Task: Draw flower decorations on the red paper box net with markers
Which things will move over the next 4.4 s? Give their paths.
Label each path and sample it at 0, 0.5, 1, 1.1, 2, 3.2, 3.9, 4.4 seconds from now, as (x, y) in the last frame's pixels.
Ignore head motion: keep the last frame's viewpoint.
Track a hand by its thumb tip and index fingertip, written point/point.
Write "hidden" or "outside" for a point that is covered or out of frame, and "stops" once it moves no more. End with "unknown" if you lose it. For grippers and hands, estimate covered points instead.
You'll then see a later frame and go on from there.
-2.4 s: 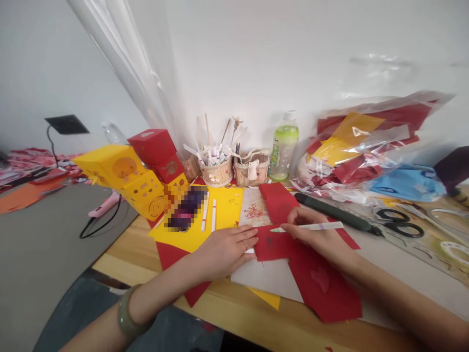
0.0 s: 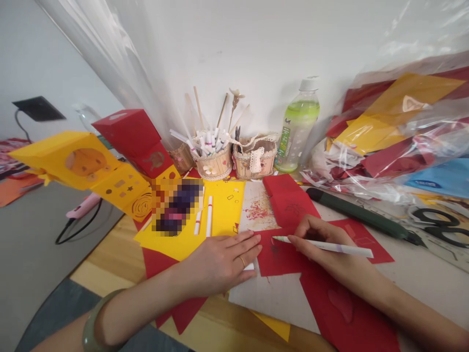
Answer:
white dual-tip marker: (324, 245) (325, 246) (327, 248) (324, 246) (324, 246) (364, 246) outside hidden
white marker cap: (248, 266) (248, 266) (249, 267) (249, 267) (248, 266) (239, 289) (242, 291) (243, 291)
left hand: (257, 274)/(260, 250) (257, 275)/(260, 249) (257, 274)/(259, 250) (257, 274)/(260, 250) (257, 275)/(260, 249) (250, 293)/(262, 275) (253, 296)/(263, 280) (254, 294)/(265, 280)
right hand: (290, 235)/(303, 246) (292, 236)/(305, 246) (291, 236)/(305, 247) (292, 234)/(305, 245) (289, 235)/(302, 246) (326, 224)/(348, 251) (396, 215)/(426, 244) unknown

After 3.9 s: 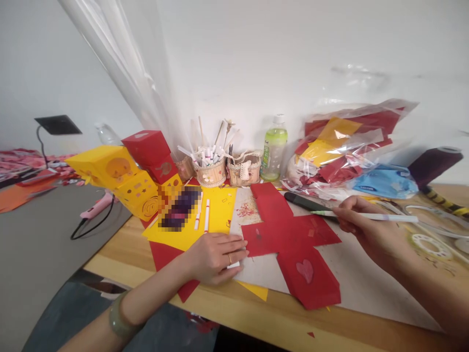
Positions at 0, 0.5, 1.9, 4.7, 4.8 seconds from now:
white dual-tip marker: (365, 216) hidden (331, 303) hidden (428, 250)
white marker cap: (233, 265) (234, 264) (258, 309) hidden hidden
left hand: (241, 267)/(249, 257) (241, 266)/(250, 256) (274, 334)/(253, 310) (240, 313)/(243, 324) (245, 304)/(257, 305)

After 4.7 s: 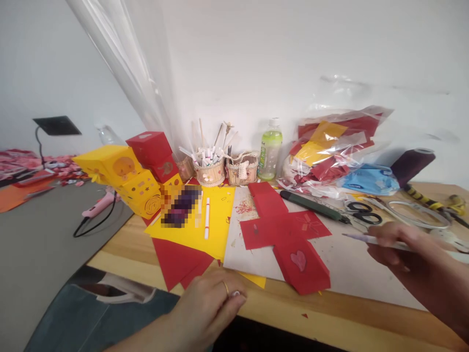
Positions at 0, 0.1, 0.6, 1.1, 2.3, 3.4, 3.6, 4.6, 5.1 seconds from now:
white dual-tip marker: hidden (400, 233) (360, 218) (358, 226) (361, 227) stops
left hand: (242, 293)/(244, 304) (246, 286)/(257, 288) (273, 227)/(282, 230) (281, 222)/(298, 223) (278, 221)/(298, 224) stops

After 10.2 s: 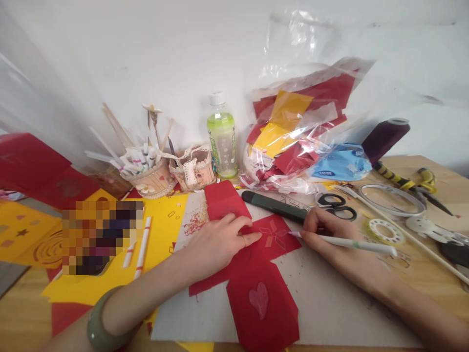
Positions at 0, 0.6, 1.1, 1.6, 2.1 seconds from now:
white dual-tip marker: (342, 242) (336, 242) (344, 232) (348, 228) (336, 228)
left hand: (236, 238)/(260, 235) (238, 237)/(260, 235) (228, 236)/(248, 233) outside/(229, 336) (206, 315)/(230, 272)
right hand: (305, 229)/(317, 239) (301, 230)/(312, 240) (306, 214)/(314, 230) (314, 211)/(319, 229) (308, 218)/(306, 226)

